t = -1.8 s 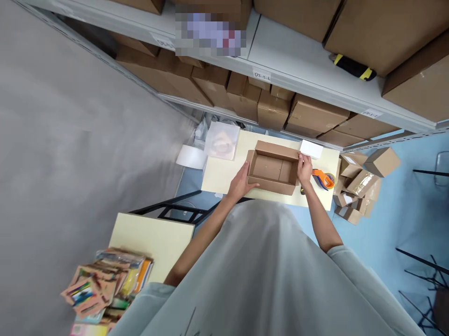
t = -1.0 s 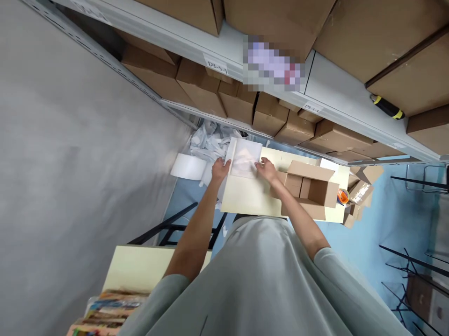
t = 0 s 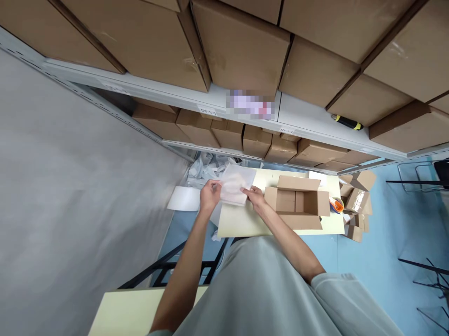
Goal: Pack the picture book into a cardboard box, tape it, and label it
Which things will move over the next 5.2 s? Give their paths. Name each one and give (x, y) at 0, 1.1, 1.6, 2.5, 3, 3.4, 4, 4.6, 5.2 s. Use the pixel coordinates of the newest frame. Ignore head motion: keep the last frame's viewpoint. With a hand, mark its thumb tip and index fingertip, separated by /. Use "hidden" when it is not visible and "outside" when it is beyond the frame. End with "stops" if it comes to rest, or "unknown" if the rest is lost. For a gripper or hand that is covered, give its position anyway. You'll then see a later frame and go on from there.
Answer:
picture book in white wrap: (236, 184) (339, 212) (338, 209) (342, 215) (333, 215) (327, 210) (337, 214) (337, 205) (304, 203)
left hand: (221, 184)/(221, 184) (325, 212)/(314, 208) (329, 211)/(313, 206) (318, 219)/(300, 198) (314, 215)/(304, 211) (311, 210)/(298, 207) (312, 210)/(305, 205) (289, 212)/(280, 194) (286, 216)/(274, 193)
right hand: (239, 190)/(246, 190) (335, 210)/(324, 205) (333, 208)/(327, 198) (329, 207)/(322, 205) (329, 205)/(316, 207) (323, 203)/(321, 197) (325, 216)/(324, 215) (325, 206)/(321, 201) (299, 200)/(295, 196)

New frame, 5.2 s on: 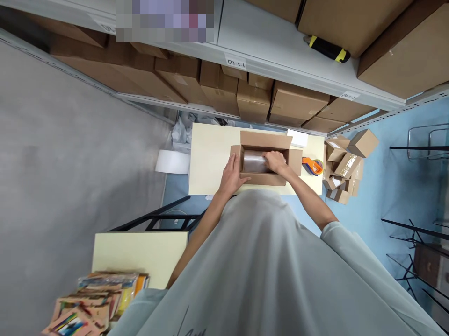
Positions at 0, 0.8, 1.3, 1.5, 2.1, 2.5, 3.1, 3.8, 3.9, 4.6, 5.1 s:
picture book in white wrap: (258, 162) (260, 161) (270, 161) (270, 161) (270, 161) (270, 161) (270, 161) hidden hidden hidden hidden
left hand: (252, 178)/(238, 154) (252, 178)/(238, 154) (244, 174)/(227, 152) (245, 175)/(229, 153) (249, 186)/(251, 167) (249, 183)/(249, 168) (250, 163)/(237, 132) (247, 166)/(248, 157) (247, 166)/(247, 159) (246, 166)/(242, 163) (246, 166)/(243, 163)
right hand: (266, 162)/(263, 158) (264, 162)/(260, 152) (300, 164)/(301, 161) (299, 167)/(294, 164) (289, 185)/(280, 170) (282, 184)/(280, 171) (281, 160)/(293, 136) (282, 166)/(281, 164) (282, 166)/(281, 165) (288, 166)/(288, 165) (306, 168)/(309, 167)

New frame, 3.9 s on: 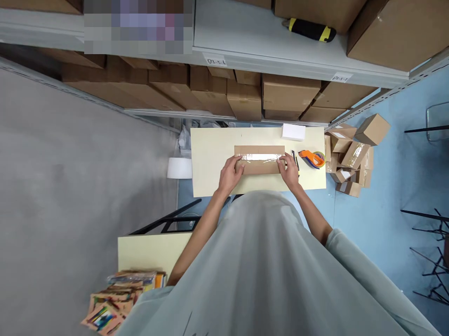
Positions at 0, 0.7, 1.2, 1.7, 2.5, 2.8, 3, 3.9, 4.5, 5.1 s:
brown cardboard box: (260, 160) (258, 164) (259, 164) (259, 164) (252, 165) stops
orange and blue tape dispenser: (311, 160) (311, 160) (311, 157) (304, 153) (250, 168) (250, 169) (250, 169) (246, 168) (249, 165) (250, 165)
left hand: (242, 164)/(243, 157) (242, 164)/(238, 162) (242, 164)/(239, 162) (241, 164)/(239, 161) (234, 164)/(237, 162) (238, 167)/(244, 169) (239, 168)/(244, 169) (231, 164)/(234, 165) (221, 166)/(224, 166) (237, 166)/(234, 166)
right hand: (278, 161)/(278, 160) (285, 161)/(285, 159) (307, 161)/(310, 160) (302, 158)/(304, 161) (251, 172)/(266, 170) (251, 174)/(266, 170) (251, 174)/(266, 170) (245, 172)/(262, 170) (248, 168)/(267, 167) (248, 168)/(266, 168)

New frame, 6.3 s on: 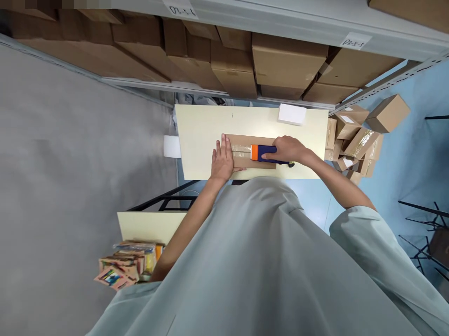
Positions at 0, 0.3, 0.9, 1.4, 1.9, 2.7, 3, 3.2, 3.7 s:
orange and blue tape dispenser: (267, 153) (293, 154) (300, 158) (303, 160) (310, 160) (314, 140) (314, 145) stops
left hand: (248, 161)/(230, 137) (248, 160)/(229, 137) (256, 164)/(232, 138) (256, 162)/(234, 138) (256, 168)/(235, 137) (257, 168)/(235, 138) (255, 166)/(241, 140) (256, 170)/(254, 145) (241, 166)/(241, 144)
right hand: (259, 159)/(275, 155) (286, 159)/(299, 159) (297, 162)/(307, 164) (300, 163)/(311, 165) (307, 162)/(317, 166) (310, 145)/(317, 142) (305, 150)/(311, 144) (266, 162)/(269, 145) (250, 162)/(253, 145)

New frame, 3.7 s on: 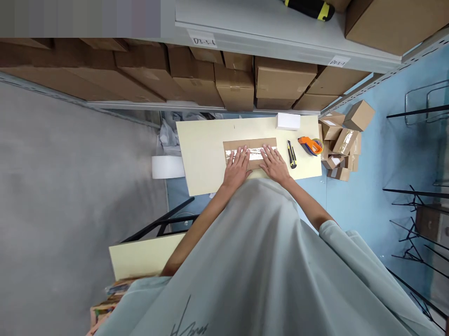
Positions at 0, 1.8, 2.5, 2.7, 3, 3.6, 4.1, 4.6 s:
left hand: (252, 170)/(250, 150) (235, 150)/(233, 148) (239, 171)/(236, 161) (238, 171)/(236, 160) (243, 168)/(232, 155) (266, 162)/(263, 152) (281, 130)/(278, 114) (280, 131)/(277, 115)
right hand: (261, 165)/(261, 150) (270, 145)/(269, 141) (273, 162)/(271, 156) (273, 162)/(271, 155) (272, 162)/(275, 152) (268, 159)/(262, 152) (288, 128)/(289, 118) (283, 128)/(288, 115)

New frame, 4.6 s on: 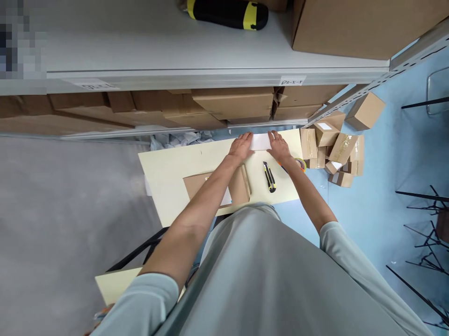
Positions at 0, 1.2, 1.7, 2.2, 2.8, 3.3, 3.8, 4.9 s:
white shipping label: (260, 142) (238, 143) (235, 144) (237, 145) (236, 147) (235, 148) (221, 153) (186, 227)
right hand: (260, 149)/(265, 132) (251, 144)/(249, 138) (252, 147)/(249, 135) (252, 146)/(253, 132) (250, 148)/(249, 136) (249, 147)/(250, 135) (250, 146)/(253, 134) (195, 239)/(218, 226)

